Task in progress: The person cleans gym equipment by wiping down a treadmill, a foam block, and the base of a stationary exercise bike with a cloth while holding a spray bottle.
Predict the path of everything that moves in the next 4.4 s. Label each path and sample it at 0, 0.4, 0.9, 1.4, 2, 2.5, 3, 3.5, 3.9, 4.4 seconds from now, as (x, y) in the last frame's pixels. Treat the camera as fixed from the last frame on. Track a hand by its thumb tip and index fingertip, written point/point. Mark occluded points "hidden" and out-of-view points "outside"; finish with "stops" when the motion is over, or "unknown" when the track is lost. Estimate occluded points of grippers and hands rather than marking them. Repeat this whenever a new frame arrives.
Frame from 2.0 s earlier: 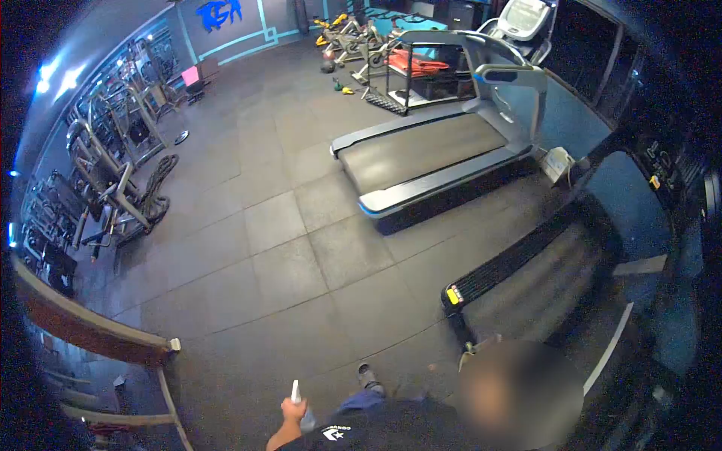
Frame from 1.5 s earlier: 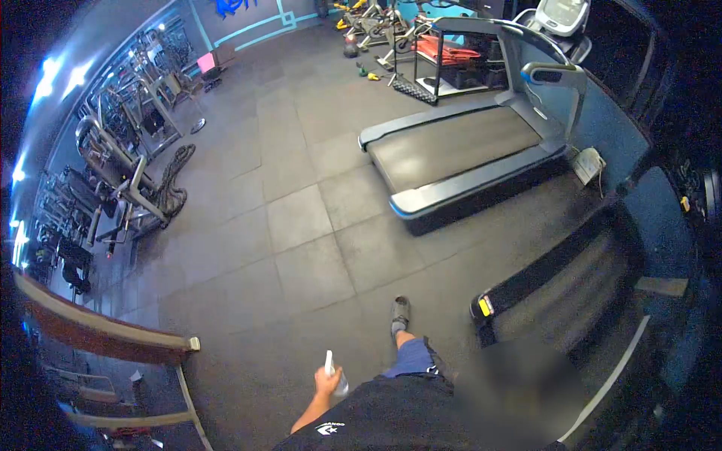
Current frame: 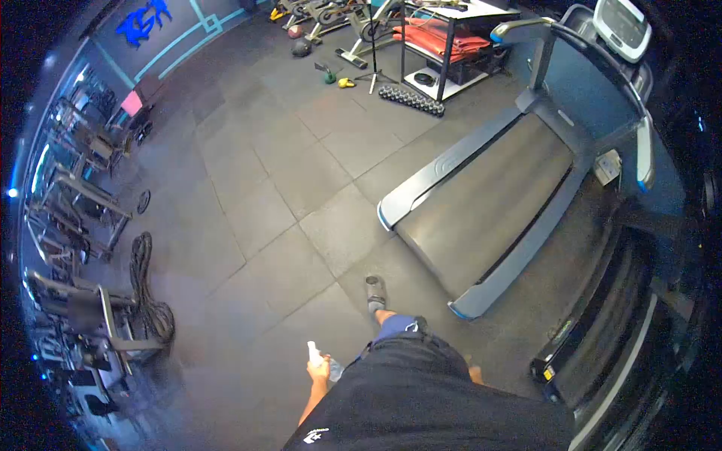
clear spray bottle with white nozzle: (323, 361) (288, 322) (258, 200) (270, 124) (258, 99) (263, 50) (265, 28) (278, 22) (294, 26) (316, 35)
brown cleaning cloth: hidden (405, 196) (399, 85) (372, 88) (356, 118) (334, 69) (319, 37) (289, 51) (304, 49) (310, 37)
left hand: (329, 356)/(319, 352) (298, 320)/(279, 311) (263, 197)/(255, 187) (274, 125)/(270, 115) (263, 94)/(260, 98) (264, 50)/(264, 49) (268, 27)/(268, 27) (281, 20)/(281, 22) (297, 26)/(297, 25) (317, 36)/(320, 35)
right hand: (457, 363)/(465, 367) (416, 207)/(428, 202) (395, 85)/(412, 81) (381, 78)/(387, 79) (358, 110)/(364, 115) (322, 82)/(327, 88) (321, 33)/(326, 35) (291, 51)/(291, 52) (306, 48)/(309, 50) (314, 37)/(316, 38)

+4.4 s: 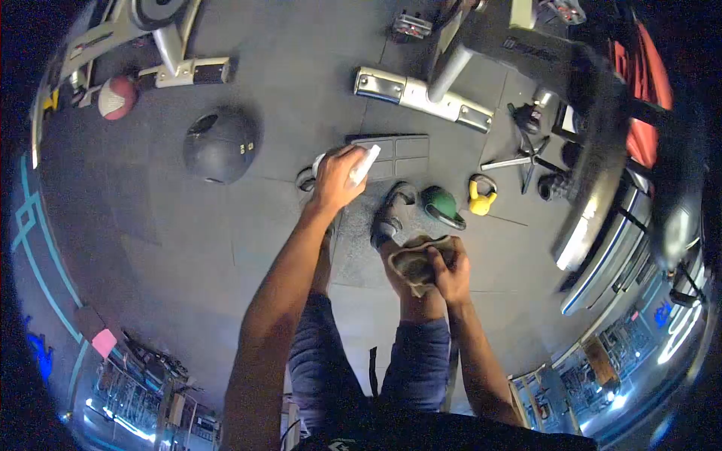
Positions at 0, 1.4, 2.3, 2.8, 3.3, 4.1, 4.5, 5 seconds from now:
clear spray bottle with white nozzle: (347, 168) (359, 125) (308, 109) (315, 117) (315, 121) stops
brown cleaning cloth: (420, 263) (376, 236) (380, 162) (389, 151) (388, 152) (374, 188) (384, 180) (395, 188)
dark gray foam wedge block: (395, 157) (395, 157) (395, 157) (390, 147) (393, 144) (374, 175) (372, 183) (377, 187)
left hand: (364, 171)/(365, 154) (370, 131)/(359, 126) (319, 106)/(317, 102) (324, 114)/(323, 111) (324, 119)/(323, 116) stops
right hand: (433, 251)/(438, 245) (358, 234)/(355, 231) (361, 166)/(338, 159) (373, 150)/(388, 112) (375, 159)/(382, 119) (365, 196)/(349, 165) (364, 205)/(350, 190) (377, 211)/(364, 195)

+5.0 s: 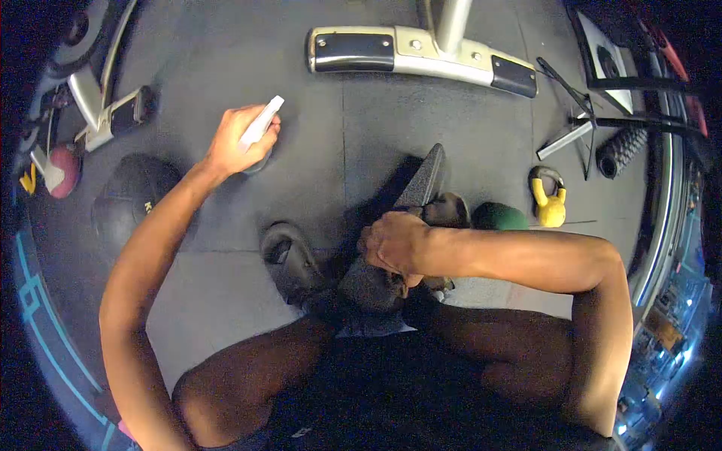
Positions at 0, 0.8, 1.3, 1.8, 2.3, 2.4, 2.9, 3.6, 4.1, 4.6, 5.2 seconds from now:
clear spray bottle with white nozzle: (259, 134) (337, 131) (417, 143) (306, 135) (259, 131) (252, 138) (247, 130) (249, 126) (246, 132) stops
brown cleaning cloth: (438, 223) (581, 303) (549, 295) (595, 229) (591, 76) (559, 60) (495, 60) (468, 57) (512, 63) (497, 73) (510, 80)
dark gray foam wedge block: (403, 231) (586, 265) (540, 281) (548, 277) stops
left hand: (273, 131)/(272, 124) (366, 130)/(357, 129) (458, 141)/(436, 138) (333, 106)/(318, 116) (275, 127)/(262, 111) (264, 133)/(252, 120) (255, 118)/(246, 115) (256, 115)/(249, 109) (252, 122)/(244, 112) stops
right hand: (415, 276)/(384, 252) (601, 286)/(604, 277) (573, 288)/(573, 297) (606, 203)/(616, 201) (603, 64)/(599, 38) (573, 51)/(569, 28) (463, 60)/(464, 36) (471, 65)/(466, 40) (518, 60)/(521, 41) (506, 75)/(504, 59) (510, 82)/(512, 68)

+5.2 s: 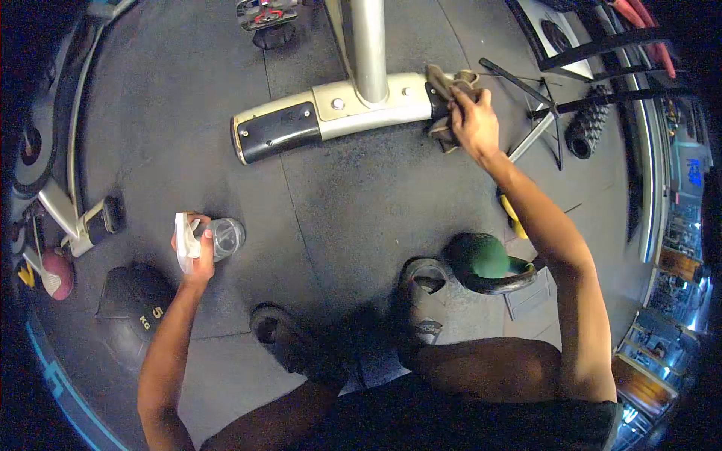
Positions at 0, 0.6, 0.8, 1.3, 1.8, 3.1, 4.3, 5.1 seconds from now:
brown cleaning cloth: (453, 104) (474, 111) (471, 101) (391, 105) (376, 60) (291, 119) (344, 121) (358, 30)
right hand: (454, 106)/(453, 89) (483, 116)/(481, 89) (483, 96)/(482, 77) (408, 120)/(388, 96) (378, 26)/outside (288, 117)/(277, 96) (332, 90)/(338, 89) (366, 36)/(347, 7)

